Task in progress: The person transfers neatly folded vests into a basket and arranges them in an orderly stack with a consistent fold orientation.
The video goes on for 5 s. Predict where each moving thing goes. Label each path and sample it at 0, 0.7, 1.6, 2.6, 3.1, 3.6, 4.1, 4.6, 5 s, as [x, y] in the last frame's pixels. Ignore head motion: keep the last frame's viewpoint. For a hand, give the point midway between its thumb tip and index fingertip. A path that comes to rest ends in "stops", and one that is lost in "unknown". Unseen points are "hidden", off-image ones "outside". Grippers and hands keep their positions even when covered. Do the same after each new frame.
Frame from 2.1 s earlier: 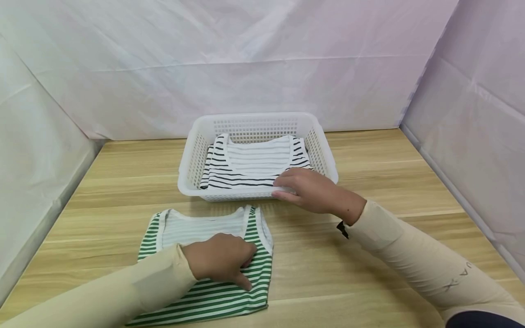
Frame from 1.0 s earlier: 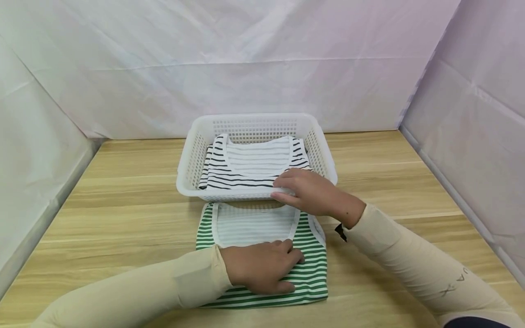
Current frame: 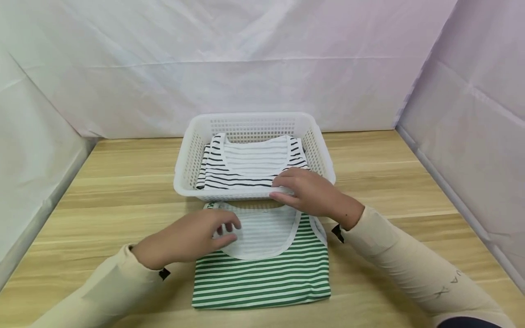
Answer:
left hand: [237, 236] [203, 231] [205, 243] [215, 246] [217, 242] [222, 238] [226, 244] [222, 250] [225, 251]
right hand: [271, 195] [295, 210] [307, 229] [300, 230] [296, 232] [297, 232] [295, 231] [296, 230] [294, 236]

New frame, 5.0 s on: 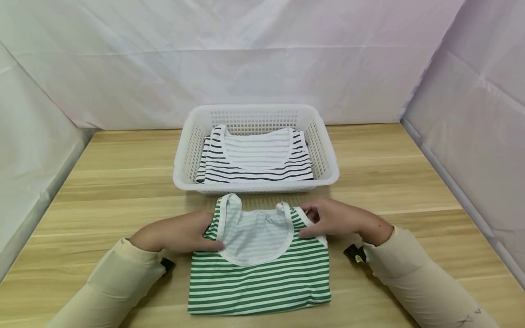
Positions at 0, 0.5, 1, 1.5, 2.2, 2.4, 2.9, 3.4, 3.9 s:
green and white striped vest: [261, 257] [260, 258] [261, 254] [262, 251] [261, 253] [259, 256] [259, 256] [263, 247] [259, 225]
left hand: [226, 246] [225, 246] [227, 236] [228, 236] [228, 236] [229, 239] [228, 238] [225, 231] [217, 207]
right hand: [296, 232] [296, 235] [297, 225] [297, 219] [294, 219] [296, 230] [301, 235] [305, 222] [309, 196]

